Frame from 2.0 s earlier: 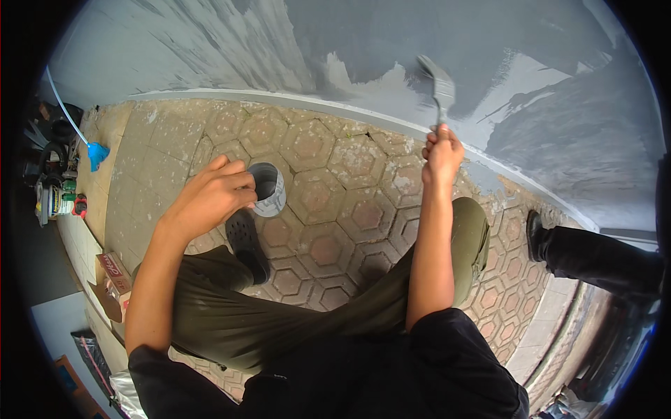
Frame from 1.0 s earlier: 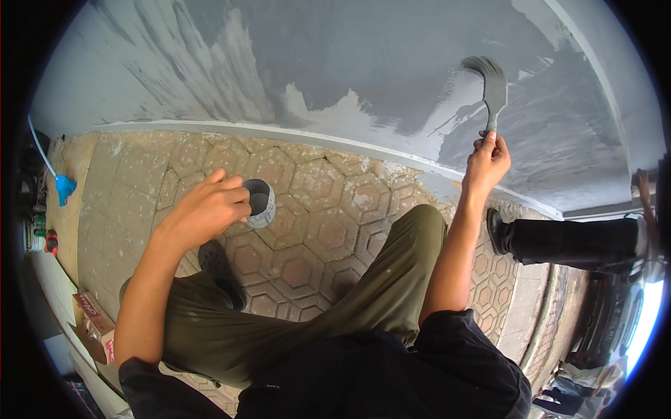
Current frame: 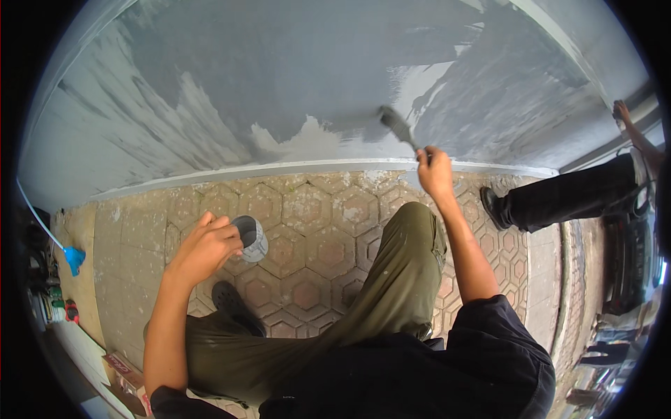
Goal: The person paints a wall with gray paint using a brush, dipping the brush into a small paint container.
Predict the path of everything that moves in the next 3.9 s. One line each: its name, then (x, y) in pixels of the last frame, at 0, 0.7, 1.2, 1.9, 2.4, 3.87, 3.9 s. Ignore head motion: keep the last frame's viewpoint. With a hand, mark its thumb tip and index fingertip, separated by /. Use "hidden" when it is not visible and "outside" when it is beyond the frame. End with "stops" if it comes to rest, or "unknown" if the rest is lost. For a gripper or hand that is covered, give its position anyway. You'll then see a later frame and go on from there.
gray paintbrush: (399, 128) (450, 64) (463, 55) (457, 51) (461, 59) (496, 61) (486, 65)
right hand: (422, 143)/(424, 149) (469, 96)/(470, 107) (469, 93)/(469, 103) (483, 80)/(488, 92) (498, 77)/(501, 88) (506, 93)/(506, 100) (505, 94)/(505, 101)

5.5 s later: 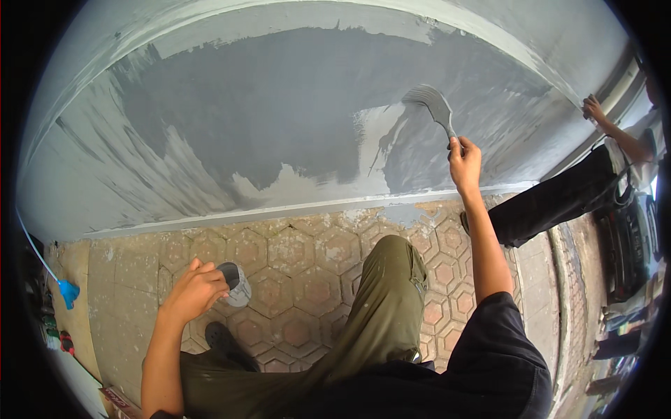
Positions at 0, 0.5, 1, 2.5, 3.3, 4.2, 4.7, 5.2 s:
gray paintbrush: (440, 112) (421, 124) (409, 140) (414, 151) (453, 118) (422, 145) (410, 151) (407, 144)
right hand: (443, 144)/(443, 154) (433, 150)/(434, 160) (429, 156)/(431, 167) (435, 161)/(437, 169) (453, 145)/(457, 154) (425, 170)/(426, 180) (422, 177)/(423, 189) (412, 168)/(412, 180)

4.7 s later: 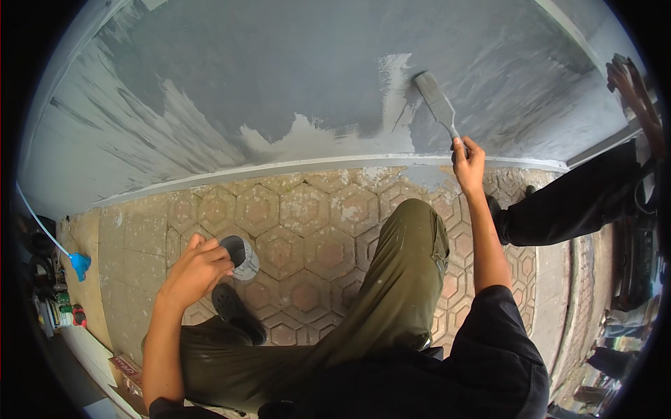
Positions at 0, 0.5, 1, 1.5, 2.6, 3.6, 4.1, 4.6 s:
gray paintbrush: (441, 109) (438, 100) (442, 99) (445, 73) (445, 54) (406, 80) (419, 88) (419, 80)
right hand: (454, 139)/(453, 153) (442, 128)/(442, 141) (452, 125)/(453, 135) (453, 109)/(461, 118) (454, 90)/(459, 101) (429, 104)/(435, 115) (423, 117)/(427, 125) (423, 110)/(421, 119)

